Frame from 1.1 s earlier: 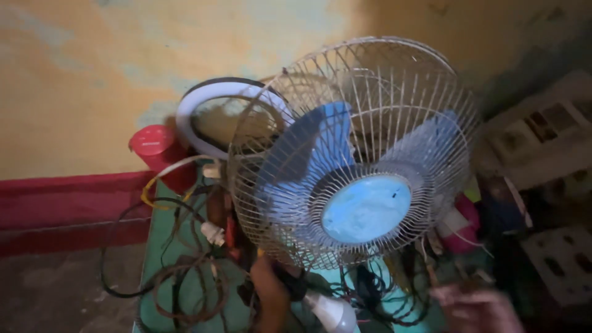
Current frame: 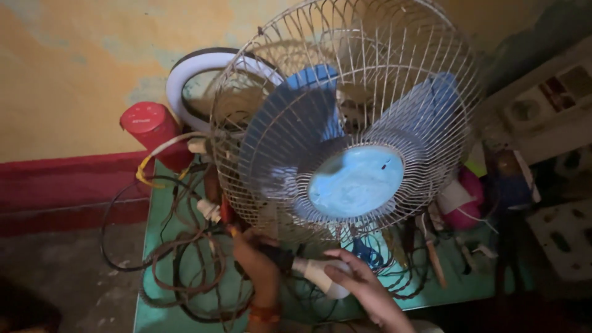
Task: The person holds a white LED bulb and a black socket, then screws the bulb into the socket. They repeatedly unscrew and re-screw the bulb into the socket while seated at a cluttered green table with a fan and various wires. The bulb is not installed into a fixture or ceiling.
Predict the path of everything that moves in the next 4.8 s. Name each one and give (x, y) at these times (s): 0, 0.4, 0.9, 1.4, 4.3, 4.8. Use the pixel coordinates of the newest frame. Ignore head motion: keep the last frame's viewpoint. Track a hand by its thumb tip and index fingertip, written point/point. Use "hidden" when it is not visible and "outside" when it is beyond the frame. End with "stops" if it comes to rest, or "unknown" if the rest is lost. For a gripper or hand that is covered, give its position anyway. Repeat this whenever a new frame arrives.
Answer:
white LED bulb: (326, 276) (325, 277) (327, 273) (333, 271) (329, 264) (326, 260)
left hand: (232, 235)/(265, 237) (234, 237)/(265, 237) (238, 236)/(264, 234) (261, 223)/(278, 220) unknown
right hand: (330, 270)/(326, 256) (333, 269)/(324, 257) (333, 268)/(325, 253) (340, 250)/(329, 254) (332, 253)/(326, 251) (328, 250)/(325, 249)

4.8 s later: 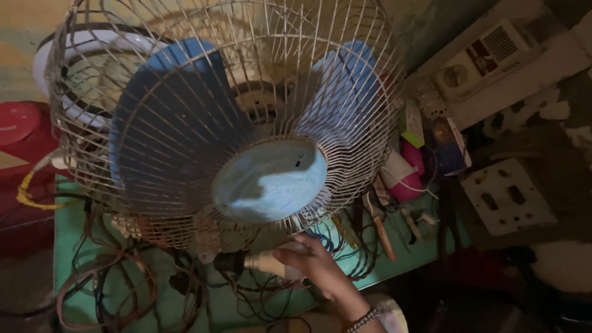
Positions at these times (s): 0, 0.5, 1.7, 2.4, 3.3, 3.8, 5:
black bulb socket with wire: (229, 262) (231, 257) (239, 252) (241, 251) (239, 253) (233, 257) (235, 259)
right hand: (278, 252)/(276, 250) (281, 250)/(278, 246) (290, 236)/(286, 245) stops

